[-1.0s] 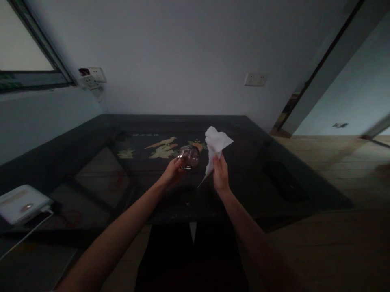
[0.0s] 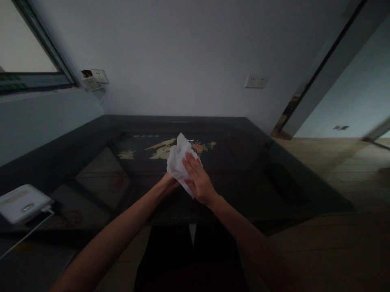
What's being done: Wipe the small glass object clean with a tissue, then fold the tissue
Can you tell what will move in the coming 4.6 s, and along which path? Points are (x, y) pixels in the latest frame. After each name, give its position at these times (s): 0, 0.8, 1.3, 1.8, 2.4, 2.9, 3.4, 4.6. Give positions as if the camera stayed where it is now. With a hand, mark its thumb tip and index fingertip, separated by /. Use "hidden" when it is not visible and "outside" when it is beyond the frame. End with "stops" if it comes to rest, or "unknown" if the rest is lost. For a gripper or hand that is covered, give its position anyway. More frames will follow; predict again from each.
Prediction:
white tissue: (182, 163) (210, 158) (182, 165) (194, 164) (186, 164) (193, 163) (190, 165) (194, 168)
left hand: (183, 158)/(190, 154) (172, 154)/(186, 155) unknown
right hand: (184, 180)/(182, 159) (213, 157)/(207, 152) (184, 179)/(184, 158) (192, 171)/(198, 150) (185, 178)/(191, 154) (189, 173)/(196, 152) (188, 174)/(194, 152) (201, 162)/(196, 150)

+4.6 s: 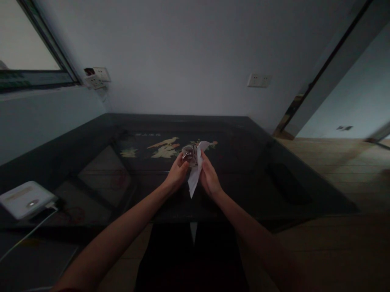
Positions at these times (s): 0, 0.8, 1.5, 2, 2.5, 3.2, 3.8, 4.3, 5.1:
small clear glass cup: (190, 155) (185, 155) (191, 159) (196, 165) (196, 162) (188, 155) (222, 155) (231, 150) (231, 152)
white tissue: (197, 167) (194, 170) (203, 177) (204, 170) (209, 168) (215, 165) (261, 182) stops
left hand: (190, 162)/(190, 151) (193, 164)/(183, 146) (197, 170)/(191, 149) (202, 177)/(197, 155) (199, 174)/(195, 152) (194, 164)/(185, 147) (224, 161)/(216, 148) (233, 156)/(225, 143) (233, 157)/(224, 143)
right hand: (203, 161)/(199, 149) (206, 157)/(194, 151) (210, 155)/(194, 157) (206, 157)/(203, 152) unknown

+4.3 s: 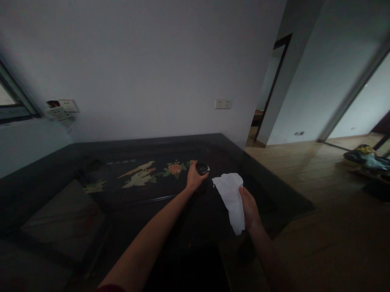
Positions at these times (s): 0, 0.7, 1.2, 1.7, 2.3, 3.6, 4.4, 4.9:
white tissue: (231, 197) (231, 198) (231, 198) (229, 196) (209, 202) (215, 198) (205, 200) (204, 199)
left hand: (207, 173)/(199, 162) (208, 174)/(198, 162) (206, 175)/(197, 162) (204, 171)/(194, 158) (188, 187)/(187, 177) (202, 212)/(205, 197) (196, 209)/(197, 191) (195, 208)/(196, 188)
right hand: (238, 187)/(235, 187) (237, 187)/(234, 188) (237, 187)/(234, 188) (234, 185)/(230, 185) (224, 178)/(215, 183) (229, 193)/(230, 180) (210, 206)/(199, 197) (205, 210)/(194, 204)

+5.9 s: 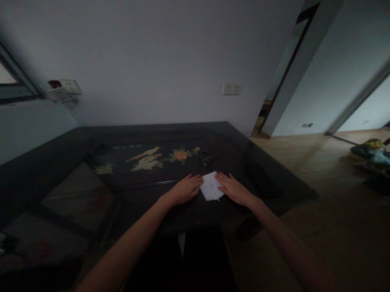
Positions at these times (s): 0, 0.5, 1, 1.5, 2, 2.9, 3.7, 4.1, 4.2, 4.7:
white tissue: (211, 186) (210, 185) (211, 182) (211, 180) (212, 182) (220, 182) stops
left hand: (198, 189)/(205, 183) (203, 185)/(199, 176) (202, 181)/(199, 172) (202, 176)/(200, 175) (201, 177)/(199, 169) (219, 190)/(217, 178) (220, 190)/(217, 177) (219, 190)/(214, 176) unknown
right hand: (218, 187)/(213, 177) (217, 186)/(213, 176) (217, 175)/(218, 174) (219, 173)/(219, 173) (220, 174)/(220, 178) (226, 179)/(221, 171) (219, 190)/(220, 175) (225, 177)/(220, 169) (224, 178)/(219, 170) (223, 182)/(221, 170)

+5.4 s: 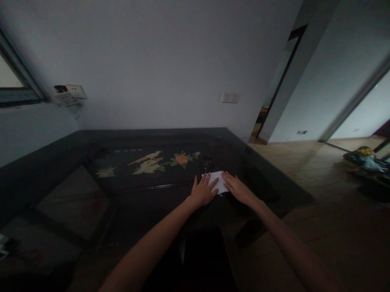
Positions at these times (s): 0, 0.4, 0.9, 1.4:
left hand: (219, 190)/(219, 178) (202, 174)/(204, 175) (181, 171)/(179, 179) (181, 171)/(179, 179)
right hand: (225, 183)/(221, 174) (214, 172)/(209, 169) (180, 174)/(181, 182) (180, 175)/(180, 183)

